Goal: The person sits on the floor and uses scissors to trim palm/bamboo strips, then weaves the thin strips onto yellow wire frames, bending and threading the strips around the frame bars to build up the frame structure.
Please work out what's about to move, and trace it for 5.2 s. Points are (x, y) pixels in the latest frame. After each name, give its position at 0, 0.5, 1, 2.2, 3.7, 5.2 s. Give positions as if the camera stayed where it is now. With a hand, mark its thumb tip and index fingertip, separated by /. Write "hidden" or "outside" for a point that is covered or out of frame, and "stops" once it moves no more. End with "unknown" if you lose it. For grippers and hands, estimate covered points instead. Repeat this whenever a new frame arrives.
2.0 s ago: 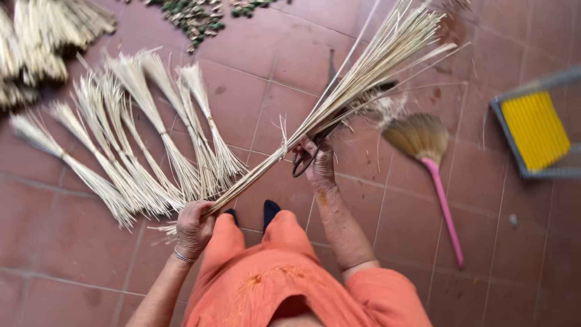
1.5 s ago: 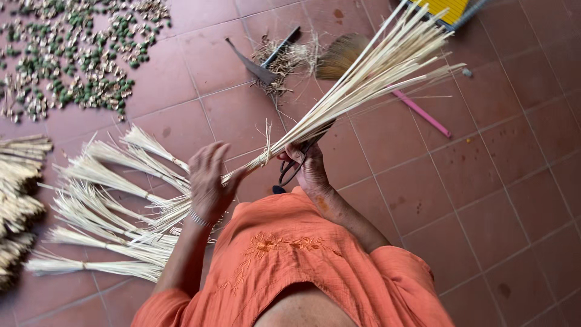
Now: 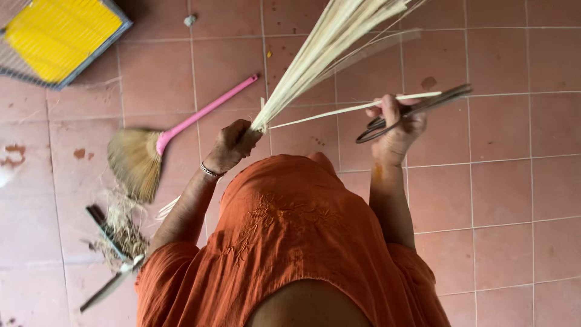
tied bundle of pale strips: (260, 125) (246, 9) outside outside outside outside
dark metal scissors: (409, 110) outside outside outside outside outside
thin pale strip: (354, 108) (567, 3) outside hidden hidden hidden
left hand: (258, 135)/(257, 134) (244, 37)/(232, 40) outside outside outside outside
right hand: (392, 97)/(404, 98) outside outside outside outside outside

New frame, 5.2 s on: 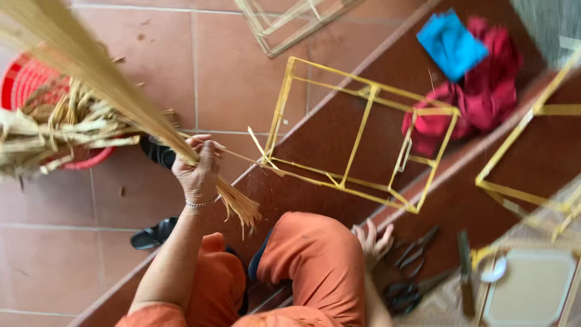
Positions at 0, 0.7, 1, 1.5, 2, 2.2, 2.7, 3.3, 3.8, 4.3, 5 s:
tied bundle of pale strips: (177, 145) outside outside outside outside outside outside stops
yellow wire box frame: (363, 136) (363, 136) (363, 136) (363, 136) (363, 136) (363, 136) (311, 82) (295, 122) (303, 113) (306, 114) (308, 117)
thin pale strip: hidden hidden hidden (278, 271) (283, 102) (285, 95) (276, 141) (272, 214) (206, 203) (209, 187) (213, 189)
flat tan wrapping strip: (256, 144) (256, 144) (256, 144) (256, 144) (256, 144) (256, 144) (218, 196) (230, 218) (232, 221) (234, 215) (234, 213)
left hand: (209, 142)/(206, 136) (107, 241)/(100, 240) (179, 195)/(181, 193) (192, 224)/(196, 227) (127, 290)/(136, 288) (159, 305)/(163, 301) (180, 255)/(178, 250) (214, 211)/(211, 214) (213, 218)/(202, 206) (217, 204)/(207, 195) (215, 196)/(212, 195)
right hand: (355, 227)/(357, 224) (384, 219)/(393, 207) (363, 222)/(368, 192) (268, 245)/(257, 242) (285, 111)/(285, 109) (288, 108)/(288, 107) (279, 147)/(277, 149) (263, 193)/(261, 192) (203, 196)/(199, 198) (212, 199)/(213, 197) (237, 222)/(240, 218)

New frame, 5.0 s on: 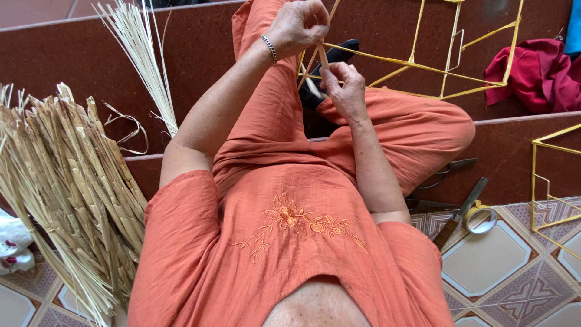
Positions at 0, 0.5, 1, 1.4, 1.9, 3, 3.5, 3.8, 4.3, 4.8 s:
yellow wire box frame: (409, 41) (410, 41) (412, 53) (409, 47) (409, 42) (408, 38) (410, 36) (411, 35) stops
thin pale strip: (330, 16) (326, 35) (313, 57) (315, 53) (325, 18) (317, 3) (317, 7) outside (342, 8) outside
flat tan wrapping strip: (322, 62) (359, 63) (328, 63) (308, 63) (315, 56) (299, 67) (319, 97) (403, 45) (347, 20) (313, 65)
left hand: (325, 27)/(324, 23) (324, 38)/(321, 29) (321, 38)/(323, 38) (317, 41)/(323, 36) (313, 38)/(318, 41) (313, 34)/(314, 36) (310, 53)/(325, 30) (316, 52)/(317, 33) (322, 42)/(321, 39) (318, 46)/(323, 34)
right hand: (324, 71)/(325, 71) (363, 22)/(344, 37) unknown

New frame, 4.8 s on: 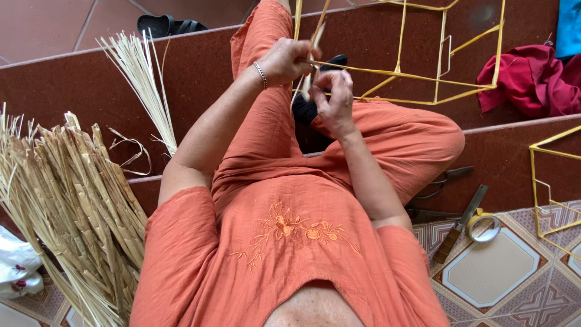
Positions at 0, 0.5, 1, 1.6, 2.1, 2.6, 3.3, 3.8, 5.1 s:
tied bundle of pale strips: (171, 145) (171, 145) (171, 145) (171, 145) (173, 141) (168, 115) (197, 119) (192, 117) (172, 60)
yellow wire box frame: (399, 50) (400, 48) (397, 51) (381, 43) (366, 37) (368, 32) (367, 50) stops
thin pale strip: (321, 23) (319, 23) (316, 28) (290, 42) stops
thin pale strip: hidden hidden hidden hidden hidden hidden outside (284, 2) hidden
flat tan wrapping strip: (309, 84) (339, 23) (316, 82) (301, 78) (301, 77) (302, 81) hidden hidden (315, 95)
left hand: (311, 66)/(316, 55) (313, 69)/(317, 52) (315, 62)/(314, 65) (222, 60)/(220, 49) (173, 126)/(168, 124) (187, 115)/(186, 117) (216, 125)/(223, 127) (212, 120)/(220, 122) (269, 94)/(275, 75)
right hand: (314, 85)/(320, 79) (358, 22)/(346, 10) (321, 74)/(320, 70) (319, 70)/(318, 70) (325, 64)/(324, 63) (327, 65)/(328, 63) (255, 13)/(256, 15) (276, 18)/(272, 22) unknown

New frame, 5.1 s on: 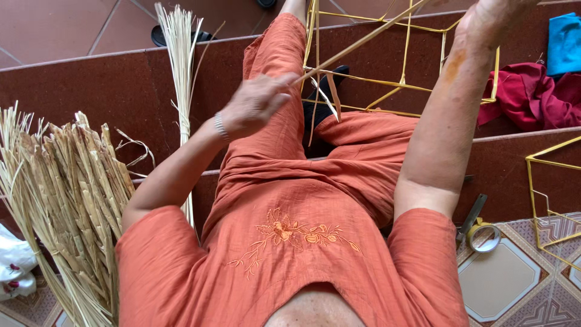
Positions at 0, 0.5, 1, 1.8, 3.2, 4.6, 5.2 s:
yellow wire box frame: (404, 64) (404, 64) (404, 64) (407, 86) (409, 87) (408, 89) (416, 85)
thin pale strip: (317, 64) (317, 64) (317, 64) (324, 100) (327, 109) (326, 117) (335, 104)
thin pale strip: hidden (288, 40) (306, 58) (326, 77) (320, 64) (322, 86) (326, 55)
flat tan wrapping strip: (332, 95) (332, 95) (332, 109) (368, 101) (324, 96) (324, 95) (334, 119)
left hand: (285, 99)/(291, 82) (286, 42)/(288, 50) unknown

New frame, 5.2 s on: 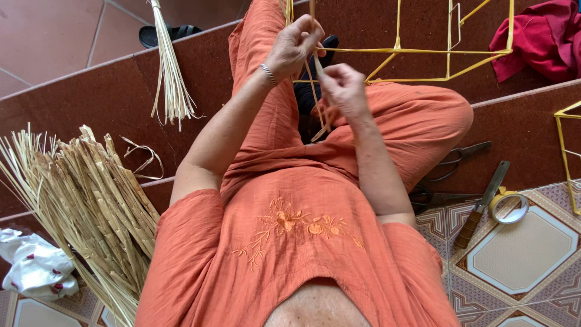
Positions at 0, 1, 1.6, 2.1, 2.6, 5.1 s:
yellow wire box frame: (399, 32) (408, 40) (405, 42) (406, 44) (405, 43) (388, 36)
thin pale strip: (310, 73) (314, 89) (314, 92) (318, 83) (314, 94) (312, 43)
thin pale strip: (312, 18) (343, 22) (331, 17) (326, 18) (363, 21) (325, 32)
flat tan wrapping strip: (324, 91) (357, 36) (320, 81) (377, 58) (339, 71) (330, 51)
left hand: (321, 35)/(322, 30) (322, 55)/(329, 54) (321, 58)/(327, 54) (330, 55)/(328, 41) (330, 51)/(331, 52) unknown
right hand: (322, 72)/(320, 73) (367, 30)/(381, 17) (326, 77)/(340, 64) (386, 39)/(378, 27) (357, 63)/(352, 65) (344, 52)/(343, 60)

